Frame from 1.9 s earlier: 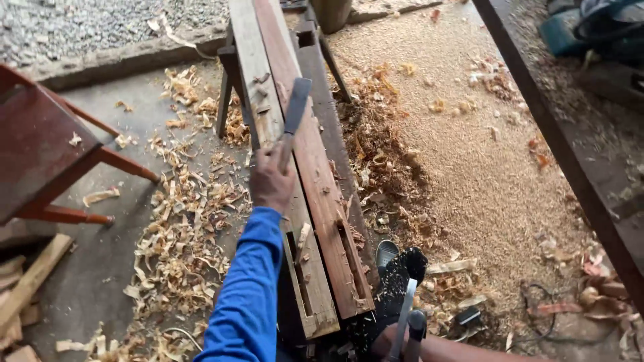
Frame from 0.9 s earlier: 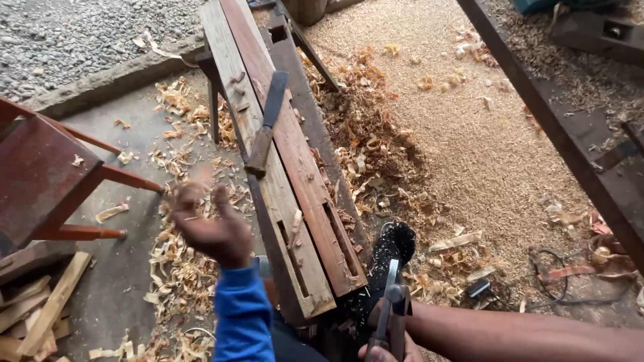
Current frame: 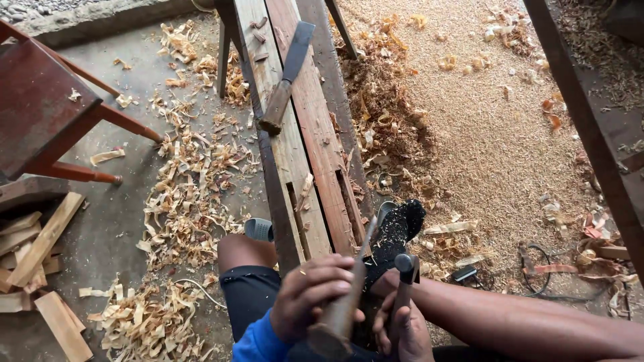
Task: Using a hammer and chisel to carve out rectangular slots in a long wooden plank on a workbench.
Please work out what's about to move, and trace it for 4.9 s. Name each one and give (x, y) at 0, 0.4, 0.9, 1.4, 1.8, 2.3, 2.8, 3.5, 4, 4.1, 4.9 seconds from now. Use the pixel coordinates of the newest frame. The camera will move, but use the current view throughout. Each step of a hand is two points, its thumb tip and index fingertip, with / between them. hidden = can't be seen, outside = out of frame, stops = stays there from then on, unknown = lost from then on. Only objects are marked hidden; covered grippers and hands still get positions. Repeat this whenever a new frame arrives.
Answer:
narrow chisel with wooden handle: (347, 297) (255, 248) (290, 249) (317, 243) (348, 239) (352, 237) (376, 266) (371, 226) (346, 168) (358, 175) (354, 176)
claw hammer: (401, 297) (401, 296) (401, 296) (400, 300) (404, 303) (401, 303) (433, 283) (472, 287) (447, 283) (455, 289) (524, 187)
left hand: (358, 313)/(349, 283) (248, 258)/(249, 224) (272, 247)/(284, 228) (337, 255)/(323, 222) (368, 250)/(359, 223) (387, 248)/(373, 218) (401, 263)/(390, 255) (388, 240)/(383, 213) (364, 150)/(360, 160) (380, 160)/(372, 147) (377, 166)/(372, 159)
right hand: (410, 311)/(386, 304) (398, 305)/(386, 301) (395, 295)/(388, 299) (395, 301)/(387, 306) (398, 308)/(392, 310) (395, 307)/(390, 306) (428, 288)/(416, 282) (416, 343)/(432, 293) (429, 299)/(434, 298) (441, 299)/(436, 296) (552, 142)/(522, 131)

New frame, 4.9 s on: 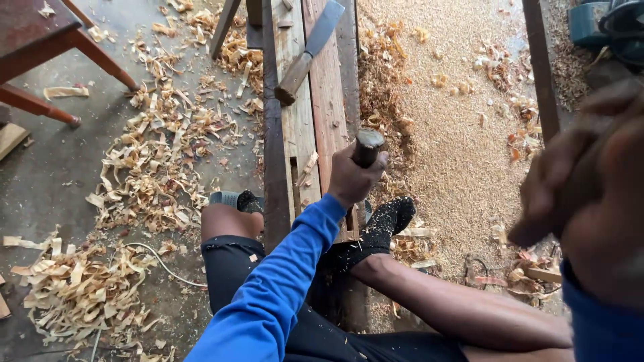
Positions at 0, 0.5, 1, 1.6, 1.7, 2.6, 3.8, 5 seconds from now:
narrow chisel with wooden handle: (362, 163) (362, 164) (365, 164) (349, 140) (348, 139) (394, 287) (360, 136) (358, 160)
claw hammer: (574, 186) (533, 99) (453, 211) (488, 66) (449, 46) (468, 192) (533, 78) (387, 137)
left hand: (388, 157)/(382, 150) (384, 160)/(377, 163) (390, 156)/(379, 149) (363, 125)/(355, 130) (361, 125)/(355, 132) (412, 260)/(412, 250) (377, 122)/(369, 127) (372, 151)/(366, 154)
right hand: (621, 146)/(578, 137) (598, 3)/(547, 23) (438, 220)/(445, 228) (473, 66)/(482, 70) (445, 3)/(449, 3) (447, 213)/(460, 202) outside/(536, 13) (391, 143)/(390, 135)

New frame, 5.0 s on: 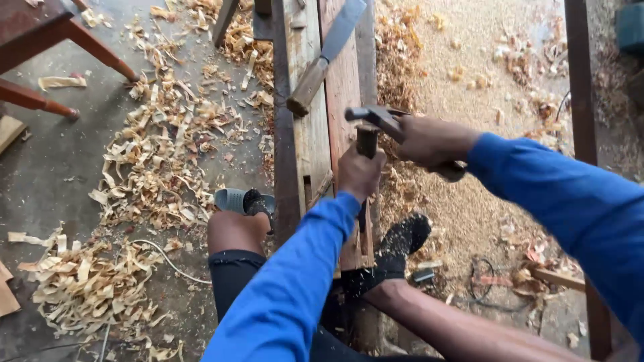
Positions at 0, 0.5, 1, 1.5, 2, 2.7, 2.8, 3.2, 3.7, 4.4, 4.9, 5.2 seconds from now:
narrow chisel with wooden handle: (365, 156) (373, 174) (379, 145) (370, 124) (371, 128) (366, 130) (363, 134) (364, 133) (370, 131) (368, 155) (365, 113) (371, 121)
claw hammer: (397, 133) (410, 146) (529, 230) (513, 192) (521, 77) (410, 102) (429, 59) (431, 78) (458, 25) (402, 127) (483, 130) (496, 139)
left hand: (381, 148)/(374, 149) (390, 175)/(385, 179) (407, 127)/(399, 123) (392, 110)/(381, 111) (391, 116)/(382, 115) (382, 121)/(374, 123) (381, 123)/(373, 126) (384, 125)/(378, 126) (384, 127)/(377, 127) (385, 148)/(378, 148) (393, 106)/(384, 111) (394, 111)/(387, 108)
right hand: (402, 140)/(401, 130) (410, 171)/(412, 157) (502, 252)/(507, 230) (490, 204)/(496, 175) (509, 18)/(501, 52) (397, 105)/(412, 103) (405, 79)/(418, 73) (419, 81)/(431, 81) (430, 48)/(450, 42) (403, 119)/(408, 116) (476, 136)/(474, 146) (487, 147)/(480, 152)

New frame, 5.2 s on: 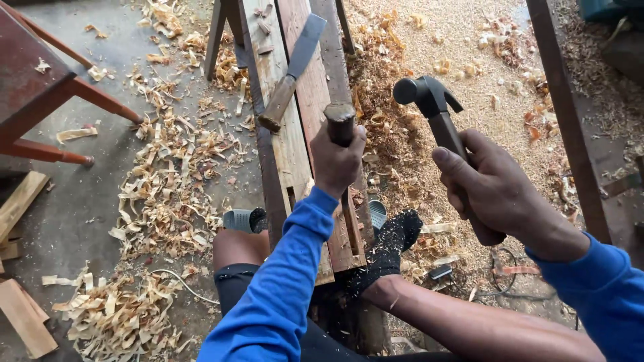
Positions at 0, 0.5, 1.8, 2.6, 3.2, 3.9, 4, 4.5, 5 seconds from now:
narrow chisel with wooden handle: (341, 141) (346, 146) (349, 156) (348, 155) (354, 160) (348, 153) (347, 149) (349, 158) (355, 167)
claw hammer: (449, 146) (442, 112) (381, 123) (375, 126) (401, 130) (425, 30) (386, 113) (377, 128) (388, 139)
left hand: (361, 128)/(355, 126) (369, 136)/(361, 135) (362, 145)/(356, 145) (362, 152)/(356, 153) (375, 158)/(367, 156) (362, 144)/(356, 145) (361, 146)/(354, 145) (366, 149)/(357, 151) (375, 167)/(369, 161)
right hand: (440, 155)/(439, 160) (436, 129)/(437, 106) (371, 124)/(379, 119) (376, 118)/(387, 107) (390, 141)/(403, 141) (409, 8)/(422, 10) (381, 103)/(387, 96) (385, 124)/(388, 114) (390, 162)/(392, 143)

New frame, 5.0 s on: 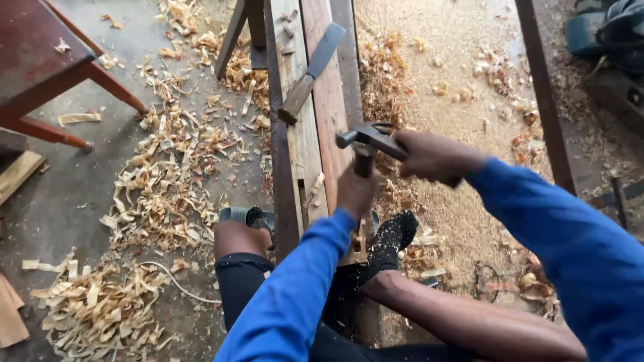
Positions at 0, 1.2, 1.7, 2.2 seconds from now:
narrow chisel with wooden handle: (362, 175) (331, 249) (340, 226) (351, 214)
claw hammer: (396, 151) (475, 277) (466, 279) (463, 281)
left hand: (381, 177)/(376, 171) (349, 246)/(351, 242) (365, 258)/(355, 231) (391, 218)/(368, 206)
right hand: (398, 172)/(400, 155) (451, 283)/(457, 274) (446, 286)/(451, 278) (442, 287)/(446, 280)

